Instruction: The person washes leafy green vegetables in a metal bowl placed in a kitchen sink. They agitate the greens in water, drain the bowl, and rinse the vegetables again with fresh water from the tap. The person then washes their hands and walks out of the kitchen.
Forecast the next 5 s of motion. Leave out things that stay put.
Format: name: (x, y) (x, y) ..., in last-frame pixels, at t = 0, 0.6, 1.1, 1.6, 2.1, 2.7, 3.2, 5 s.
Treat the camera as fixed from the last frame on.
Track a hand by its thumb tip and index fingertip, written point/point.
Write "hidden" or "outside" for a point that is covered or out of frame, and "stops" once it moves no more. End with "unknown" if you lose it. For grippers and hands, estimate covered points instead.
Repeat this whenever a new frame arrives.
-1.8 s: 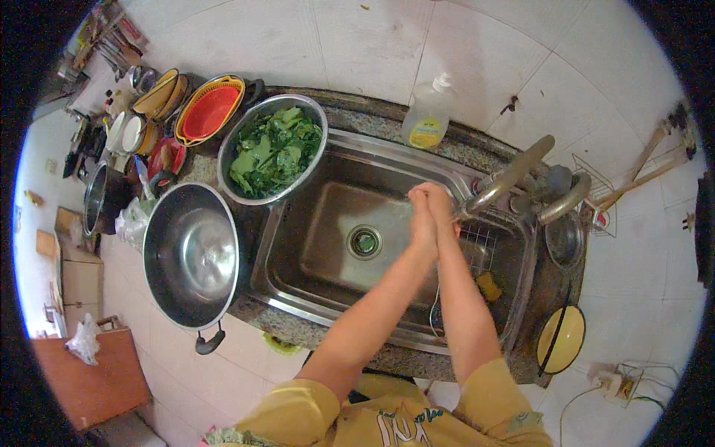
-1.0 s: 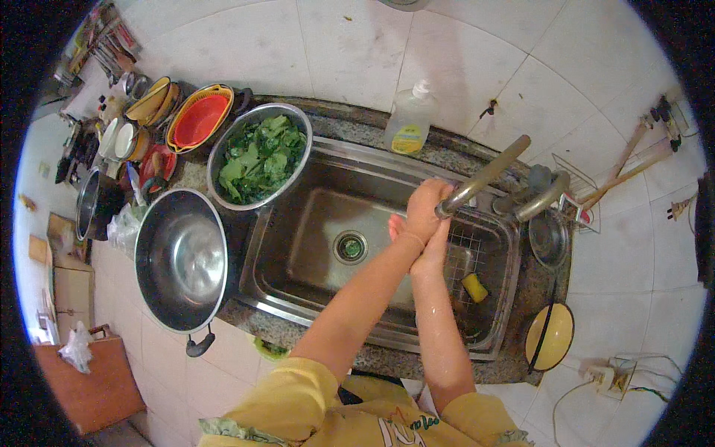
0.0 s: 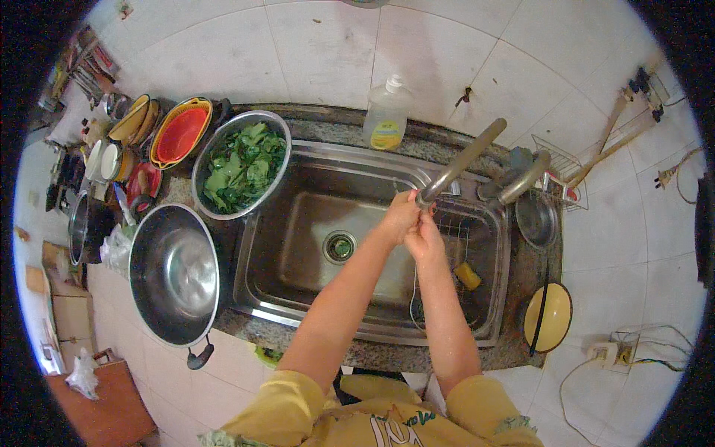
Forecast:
metal faucet lever: (426, 179) (434, 195) (426, 185) (426, 185) (426, 185) (426, 185) (426, 185) hidden
left hand: (428, 199)/(429, 199) (346, 206)/(347, 203) (350, 255)/(352, 248) (345, 222)/(340, 212) (353, 225)/(351, 204) (317, 215)/(332, 203) (172, 244)/(204, 244) (247, 232)/(276, 201)
right hand: (424, 200)/(420, 193) (446, 186)/(442, 184) (352, 259)/(352, 258) (351, 220)/(348, 207) (379, 234)/(384, 221) (373, 246)/(377, 231) (469, 235)/(459, 209) (459, 321)/(458, 332)

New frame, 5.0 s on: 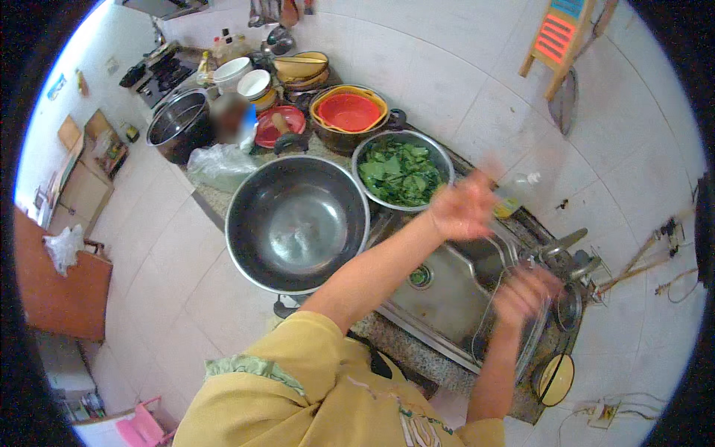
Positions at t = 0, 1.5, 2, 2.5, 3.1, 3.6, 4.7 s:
left hand: (502, 228)/(518, 221) (437, 357)/(464, 350) (183, 416)/(186, 423) outside (144, 434)/(142, 435) (103, 416)/(103, 418) unknown
right hand: (553, 320)/(552, 325) (505, 310)/(487, 282) (385, 303)/(413, 325) (106, 336)/(119, 348) (47, 307)/(50, 307) (55, 341)/(56, 339) unknown

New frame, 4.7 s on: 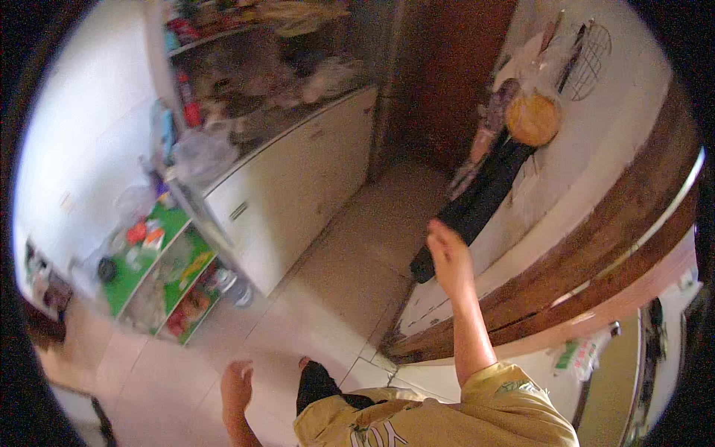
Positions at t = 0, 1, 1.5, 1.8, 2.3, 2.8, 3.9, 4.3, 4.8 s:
pale pink hand towel: (523, 56) (523, 56) (516, 60) (516, 67) (543, 75) (520, 72) (513, 61) (509, 47) hidden
left hand: (250, 371)/(250, 364) (482, 101)/(484, 85) (494, 57)/(501, 59) (502, 47)/(513, 49) (544, 60)/(544, 57) (525, 50)/(532, 44) (500, 56)/(508, 54) (495, 63)/(499, 55) (354, 240)/(365, 242)
right hand: (432, 239)/(434, 226) (470, 138)/(475, 136) (504, 73)/(511, 71) (516, 66)/(522, 67) (528, 54)/(533, 56) (493, 72)/(507, 69) (492, 65)/(506, 70) (411, 114)/(418, 117) (211, 319)/(212, 341)

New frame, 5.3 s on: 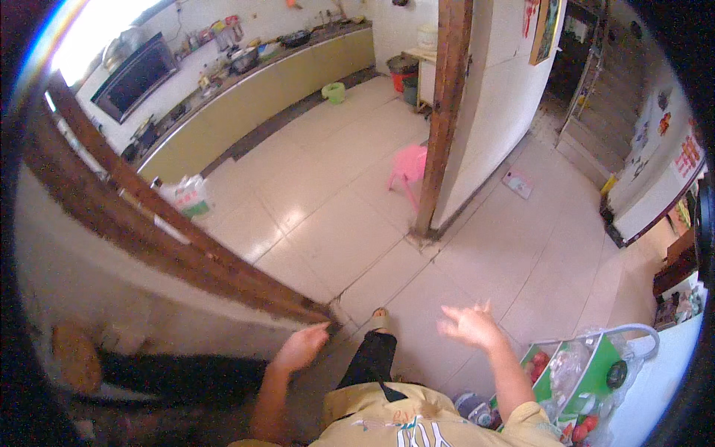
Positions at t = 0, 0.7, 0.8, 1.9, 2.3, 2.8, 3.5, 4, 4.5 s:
left hand: (313, 337)/(324, 318) (320, 177)/(320, 167) (321, 167)/(321, 158) (358, 129)/(363, 128) (389, 151)/(394, 150) (506, 199)/(510, 199) (625, 228)/(627, 231) (584, 227)/(579, 225) (647, 269)/(644, 269)
right hand: (452, 310)/(441, 292) (442, 89)/(445, 91) (447, 81)/(451, 83) (523, 70)/(533, 68) unknown

